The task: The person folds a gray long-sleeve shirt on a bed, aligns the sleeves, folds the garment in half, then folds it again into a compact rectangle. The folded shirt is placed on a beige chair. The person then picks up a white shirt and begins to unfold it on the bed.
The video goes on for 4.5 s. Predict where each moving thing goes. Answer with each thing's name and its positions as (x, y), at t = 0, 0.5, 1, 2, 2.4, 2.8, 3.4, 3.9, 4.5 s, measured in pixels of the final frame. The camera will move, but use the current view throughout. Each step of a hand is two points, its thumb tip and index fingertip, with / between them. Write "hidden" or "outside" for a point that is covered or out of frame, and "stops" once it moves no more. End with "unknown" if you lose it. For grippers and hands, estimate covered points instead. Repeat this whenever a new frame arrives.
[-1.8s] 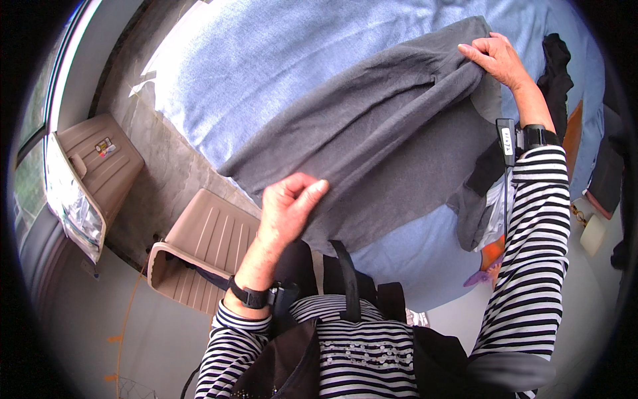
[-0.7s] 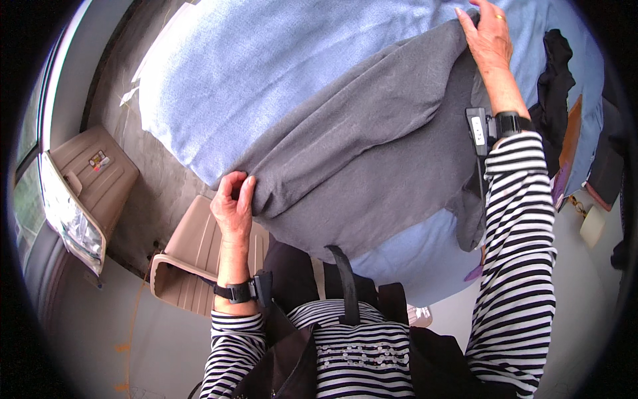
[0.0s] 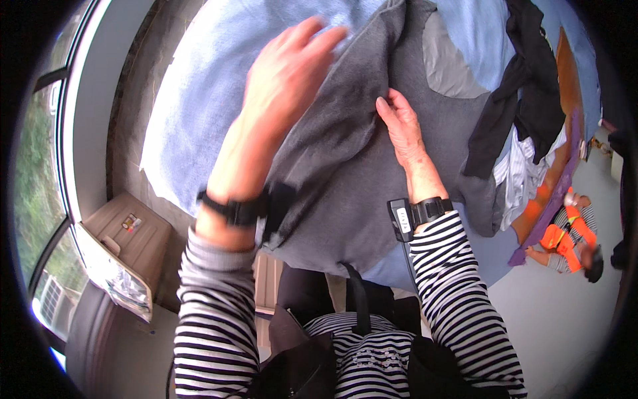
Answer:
gray long-sleeve shirt: (364, 150) (368, 134) (366, 137) (377, 151) (372, 157) (374, 150) (360, 146) (357, 141) (366, 152)
black garment: (520, 90) (520, 90) (520, 90) (520, 90) (520, 90) (520, 90) (534, 126) (538, 109) (538, 109)
left hand: (330, 61)/(339, 39) outside (361, 74)/(380, 49) (267, 186)/(256, 178) (236, 214)/(232, 209) (295, 254)/(285, 252) (317, 253)/(310, 257) (308, 259)/(299, 257) (322, 262)/(322, 255)
right hand: (378, 100)/(373, 92) (375, 99)/(368, 95) (369, 101)/(370, 85) (294, 258)/(281, 248) (289, 265)/(280, 260) (468, 196)/(485, 191) (485, 132)/(489, 132) (550, 143)/(549, 136) (490, 207)/(489, 206)

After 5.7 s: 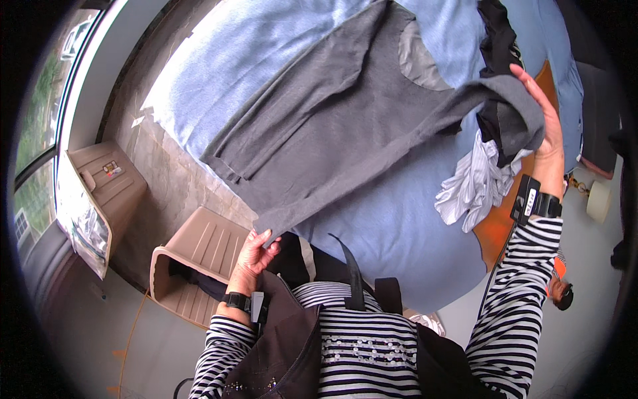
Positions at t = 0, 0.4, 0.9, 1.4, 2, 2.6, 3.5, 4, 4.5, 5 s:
gray long-sleeve shirt: (339, 125) (326, 110) (333, 112) (333, 111) (335, 107) (333, 107) (350, 82) (372, 75) (354, 91) (334, 107)
left hand: (268, 233)/(268, 227) (258, 217)/(259, 216) (261, 217)/(259, 215) (259, 214)/(259, 215) (233, 194)/(237, 194) (230, 188)/(222, 186) outside outside (188, 157)/(193, 150) (227, 179)/(216, 172)
right hand: (530, 84)/(511, 68) (490, 43)/(472, 32) (488, 133)/(475, 123) (463, 177)/(453, 175) (489, 17)/(473, 13) (392, 124)/(389, 121) (398, 98)/(420, 93) (397, 99)/(420, 94) (409, 105)/(429, 98) (443, 103)/(430, 103)

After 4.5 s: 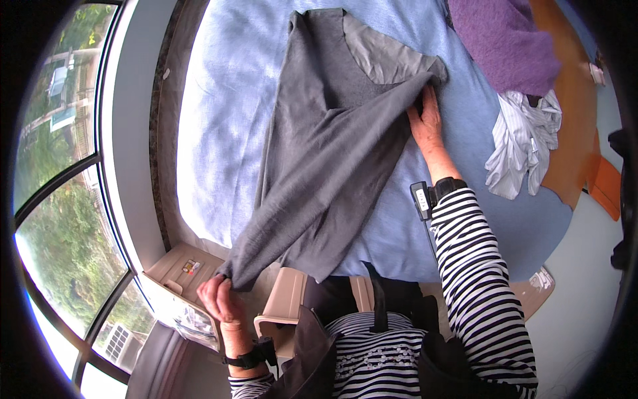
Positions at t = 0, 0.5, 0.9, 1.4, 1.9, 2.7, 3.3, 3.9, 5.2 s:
gray long-sleeve shirt: (334, 145) (335, 156) (335, 166) (335, 168) (328, 178) (326, 176) (333, 168) (333, 154) (326, 160)
left hand: (229, 282)/(228, 278) (280, 261)/(270, 256) (285, 259)/(286, 259) (290, 263)/(287, 260) (279, 267)/(282, 265) (311, 279)/(305, 274) (303, 256)/(294, 250) (275, 204)/(280, 195) (427, 58)/(429, 60)
right hand: (408, 102)/(423, 80) (439, 81)/(429, 85) (395, 116)/(401, 116) (378, 149)/(381, 145) (363, 167)/(362, 166) (356, 200)/(361, 202) (334, 235)/(334, 225) (324, 259)/(324, 247) (301, 265)/(305, 261)

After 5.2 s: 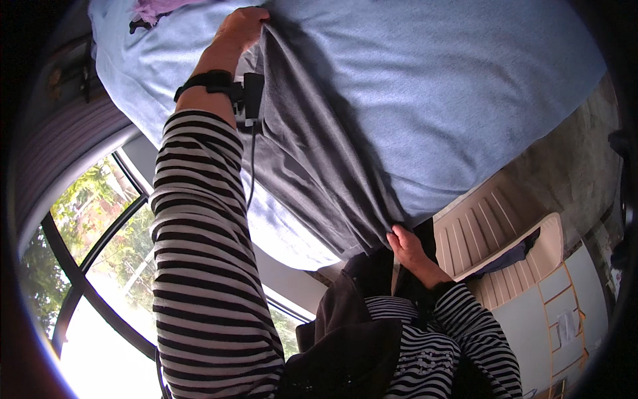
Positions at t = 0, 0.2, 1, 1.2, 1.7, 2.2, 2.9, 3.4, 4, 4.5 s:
gray long-sleeve shirt: (309, 150) (316, 148) (326, 133) (323, 136) (330, 161) (317, 176) (294, 138) (296, 137) (408, 206) (518, 249)
left hand: (257, 19)/(264, 15) (264, 25)/(267, 12) (328, 234)/(340, 222) (333, 233)/(345, 221) (343, 258)/(357, 241) (327, 255)/(332, 243) (253, 175)/(246, 176) (284, 188)/(285, 180) (350, 228)/(350, 208) (517, 245)/(507, 219)
right hand: (387, 236)/(391, 229) (395, 235)/(398, 228) (401, 224)/(410, 212) (402, 224)/(402, 207) (419, 247)/(415, 233) (414, 227)/(404, 218) (330, 91)/(350, 64) (344, 152)/(355, 133) (464, 256)/(461, 223) (524, 297)/(525, 279)

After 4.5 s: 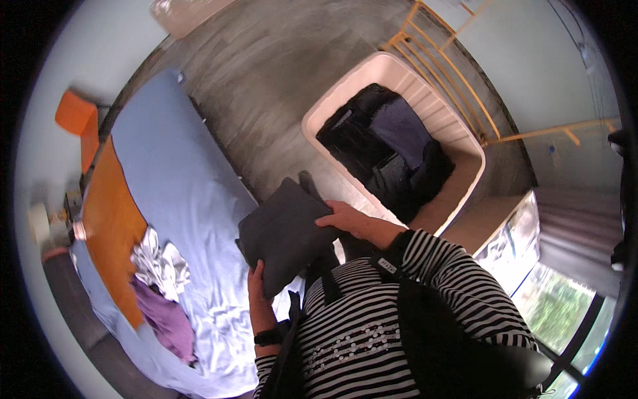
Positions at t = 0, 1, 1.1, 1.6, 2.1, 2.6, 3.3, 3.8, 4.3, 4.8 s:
gray long-sleeve shirt: (284, 234) (376, 167) (382, 161) (364, 129) (362, 112) (352, 89) (363, 106) (382, 100) (376, 99) (369, 98)
left hand: (260, 261)/(262, 254) (359, 147)/(351, 150) (366, 140)/(358, 143) (360, 100)/(356, 106) (362, 84)/(359, 88) (366, 73)/(362, 78) (366, 82)/(372, 80) (398, 83)/(403, 86) (386, 75)/(388, 81) (383, 83)/(381, 82)
right hand: (316, 222)/(312, 213) (409, 190)/(404, 185) (411, 188)/(406, 184) (368, 160)/(370, 160) (359, 136)/(362, 137) (344, 102)/(345, 108) (347, 114)/(346, 120) (371, 111)/(372, 117) (359, 102)/(356, 116) (362, 115)/(360, 114)

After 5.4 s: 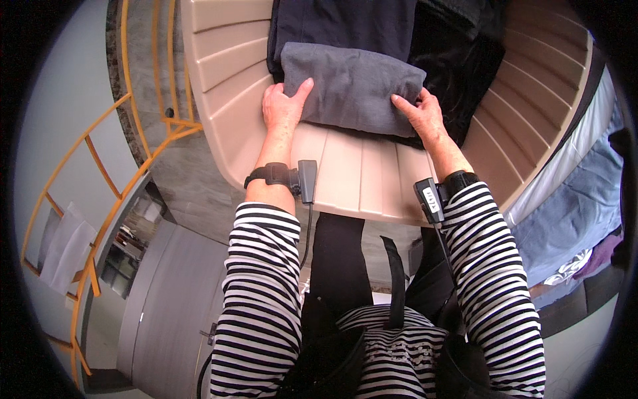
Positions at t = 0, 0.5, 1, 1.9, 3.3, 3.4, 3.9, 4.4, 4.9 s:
gray long-sleeve shirt: (351, 88) (347, 107) (348, 108) (349, 102) (361, 101) (366, 104) (386, 140) stops
left hand: (309, 82)/(283, 86) (301, 97)/(276, 96) (318, 96)/(295, 102) (329, 94)/(323, 61) (385, 104)/(400, 63) (384, 106)/(399, 65) (401, 201)/(399, 172) (405, 227)/(415, 201) (439, 246)/(438, 220)
right hand: (392, 96)/(403, 87) (387, 110)/(405, 99) (387, 111)/(394, 102) (373, 133)/(365, 102) (461, 195)/(462, 164) (482, 213)/(489, 185) (485, 290)/(489, 278) (402, 307)/(403, 298) (435, 298)/(437, 291)

